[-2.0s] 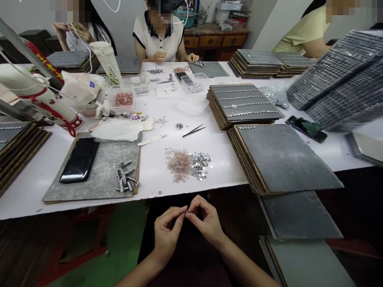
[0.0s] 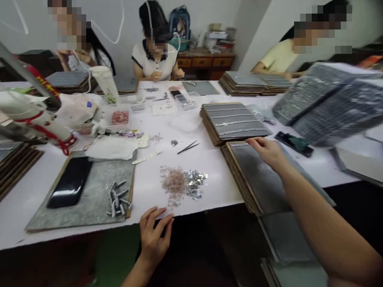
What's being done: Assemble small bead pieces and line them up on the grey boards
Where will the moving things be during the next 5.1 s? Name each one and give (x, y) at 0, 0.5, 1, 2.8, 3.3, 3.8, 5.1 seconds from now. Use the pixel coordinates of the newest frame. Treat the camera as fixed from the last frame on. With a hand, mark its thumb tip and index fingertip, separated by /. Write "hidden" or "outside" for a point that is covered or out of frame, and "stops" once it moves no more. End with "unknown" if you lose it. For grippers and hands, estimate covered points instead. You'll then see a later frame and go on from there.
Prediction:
left hand: (167, 218)/(171, 216) (167, 219)/(171, 211) (163, 222)/(171, 219) (113, 217)/(111, 220) (112, 217)/(112, 220) (139, 228)/(142, 227) (177, 230)/(177, 227)
right hand: (244, 141)/(243, 145) (180, 221)/(175, 209) (177, 220)/(172, 203) unknown

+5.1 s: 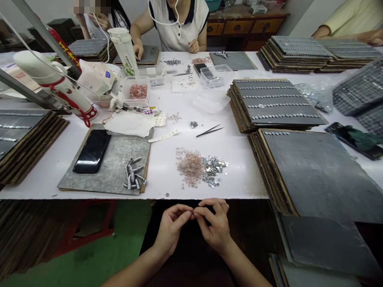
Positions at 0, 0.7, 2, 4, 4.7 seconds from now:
small silver bead piece: (193, 212) (191, 210) (188, 214) (294, 132) hidden
left hand: (191, 212)/(191, 210) (189, 210)/(188, 205) (185, 216)/(189, 214) (186, 198)/(194, 198) (182, 200)/(186, 195)
right hand: (199, 211)/(195, 213) (215, 198)/(215, 189) (188, 215)/(191, 218) (298, 127)/(297, 129) (194, 204)/(191, 191)

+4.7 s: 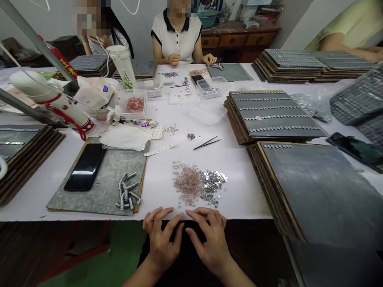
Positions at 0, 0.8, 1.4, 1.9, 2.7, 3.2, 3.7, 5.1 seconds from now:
small silver bead piece: hidden hidden hidden (197, 229) hidden hidden (187, 229) (189, 234)
left hand: (178, 221)/(182, 215) (166, 221)/(170, 214) (170, 233)/(177, 235) (172, 239)/(180, 244) (122, 207)/(118, 210) (122, 206)/(122, 209) (165, 233)/(170, 231) (188, 235)/(189, 231)
right hand: (191, 225)/(188, 211) (177, 234)/(172, 214) (180, 242)/(175, 223) (201, 229)/(197, 231) unknown

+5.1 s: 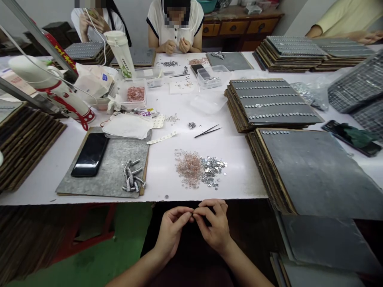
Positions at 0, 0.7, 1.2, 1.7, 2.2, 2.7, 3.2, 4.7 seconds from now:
small silver bead piece: (193, 212) (191, 209) (192, 216) (190, 216) (303, 139) (297, 130) hidden hidden
left hand: (191, 212)/(192, 210) (190, 211)/(189, 205) (190, 216)/(191, 211) (188, 220)/(193, 217) (179, 210)/(186, 208) unknown
right hand: (198, 210)/(195, 213) (218, 199)/(213, 198) (195, 217)/(197, 222) (190, 216)/(195, 219) (299, 139)/(299, 143) (296, 128)/(298, 126) (301, 124)/(299, 129) (197, 201)/(194, 192)

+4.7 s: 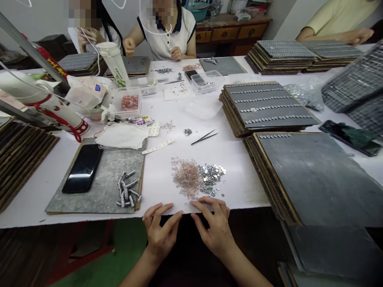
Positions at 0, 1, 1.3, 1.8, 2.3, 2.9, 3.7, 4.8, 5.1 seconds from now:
small silver bead piece: hidden hidden (189, 235) (187, 231) (186, 228) (192, 232) (194, 234) (192, 224) (193, 229)
left hand: (175, 214)/(182, 212) (177, 235)/(185, 240) (151, 223)/(158, 223) (124, 204)/(121, 208) (122, 207)/(121, 213) unknown
right hand: (196, 213)/(191, 204) (195, 238)/(190, 226) (195, 231)/(194, 232) unknown

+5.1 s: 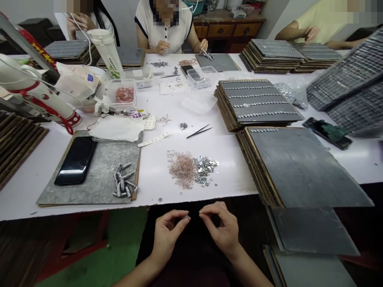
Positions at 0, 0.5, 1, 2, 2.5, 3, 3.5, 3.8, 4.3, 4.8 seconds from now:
small silver bead piece: (189, 216) (188, 220) (190, 217) (281, 128) hidden hidden hidden hidden hidden hidden
left hand: (188, 219)/(188, 213) (186, 223)/(191, 219) (185, 221)/(191, 214) (179, 194)/(178, 177) (176, 197)/(182, 193) (168, 203)/(173, 201) (172, 203)/(172, 194) (170, 203)/(173, 195) (171, 210)/(177, 209) (155, 207)/(160, 206)
right hand: (202, 212)/(203, 214) (188, 220)/(192, 224) (193, 217)/(194, 219) (282, 127)/(281, 130) (293, 122)/(287, 127) (196, 208)/(190, 200) (180, 210)/(177, 193) (181, 207)/(179, 191) (180, 217)/(178, 201) (193, 212)/(190, 212)

